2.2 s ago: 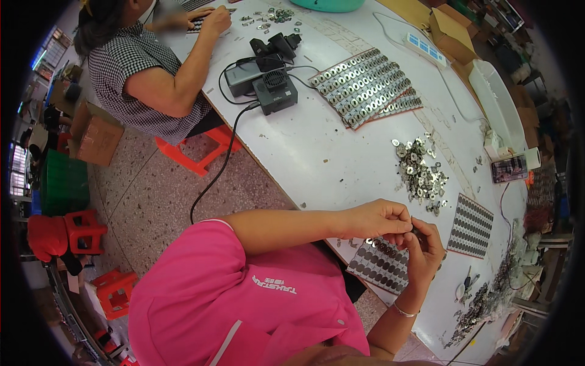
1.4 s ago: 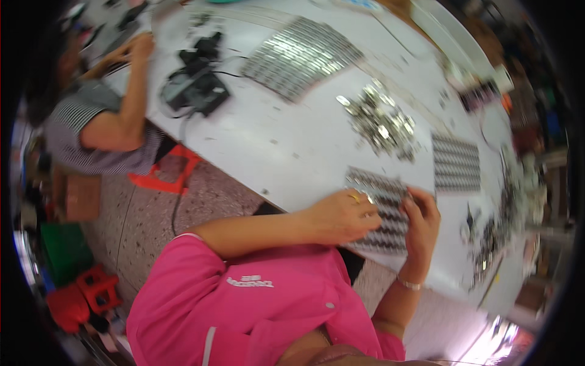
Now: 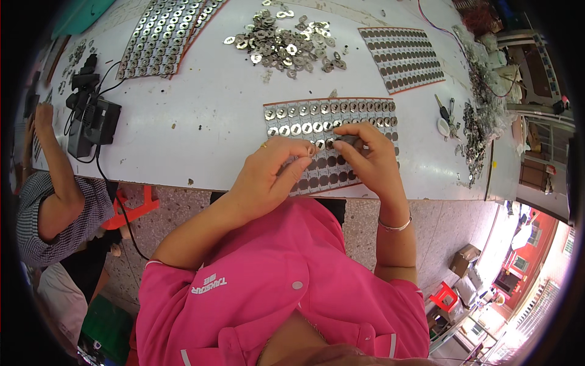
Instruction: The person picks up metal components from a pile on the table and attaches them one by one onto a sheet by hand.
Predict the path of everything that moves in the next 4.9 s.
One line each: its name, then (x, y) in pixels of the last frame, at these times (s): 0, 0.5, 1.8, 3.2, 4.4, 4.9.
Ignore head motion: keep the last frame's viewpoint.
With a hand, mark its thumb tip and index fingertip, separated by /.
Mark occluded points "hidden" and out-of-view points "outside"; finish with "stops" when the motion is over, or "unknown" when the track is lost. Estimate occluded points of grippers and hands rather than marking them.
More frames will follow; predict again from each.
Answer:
small oval metal plate: (330, 143) (341, 148) (338, 143) hidden hidden hidden
small oval metal plate: hidden hidden hidden hidden (285, 93) (329, 130)
left hand: (303, 166)/(303, 163) (331, 163)/(331, 149) (321, 197)/(320, 166) (318, 188)/(310, 150) (279, 113)/(276, 107) (312, 139)/(316, 142)
right hand: (334, 147)/(335, 137) (346, 150)/(345, 140) (340, 146)/(343, 137) (325, 91)/(309, 76) (296, 88)/(287, 80) (338, 137)/(331, 116)

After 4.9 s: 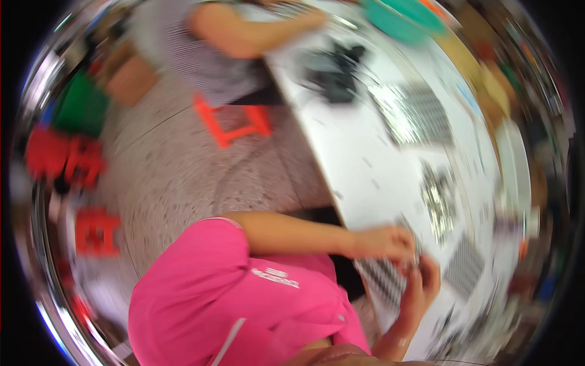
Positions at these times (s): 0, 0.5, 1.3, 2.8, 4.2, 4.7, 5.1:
small oval metal plate: (416, 260) (407, 275) (399, 274) hidden hidden hidden hidden
small oval metal plate: hidden hidden (451, 233) (438, 236) (402, 273) hidden hidden
small oval metal plate: hidden hidden hidden hidden (451, 233) (453, 233) (426, 275)
left hand: (411, 255)/(407, 258) (401, 267)/(401, 270) (361, 293)/(383, 280) (361, 287)/(377, 275) (363, 290)/(380, 277) unknown
right hand: (412, 268)/(419, 256) (410, 282)/(422, 267) (400, 281)/(404, 277) (440, 239)/(445, 230) (400, 279)/(404, 278) (447, 238)/(451, 231) (423, 277)/(422, 271)

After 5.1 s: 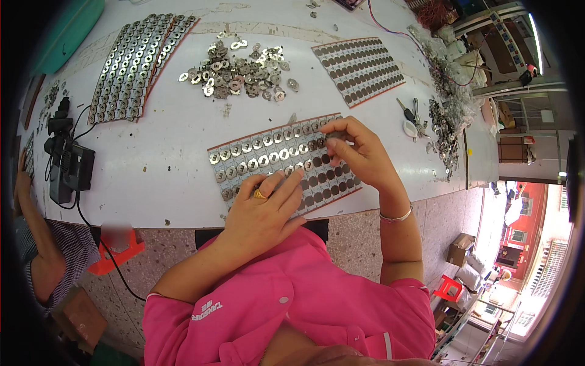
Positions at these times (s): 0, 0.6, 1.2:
small oval metal plate: (329, 136) (317, 153) (316, 161)
right hand: (331, 138)/(323, 134) (321, 166)/(315, 147) (317, 164)/(323, 158)

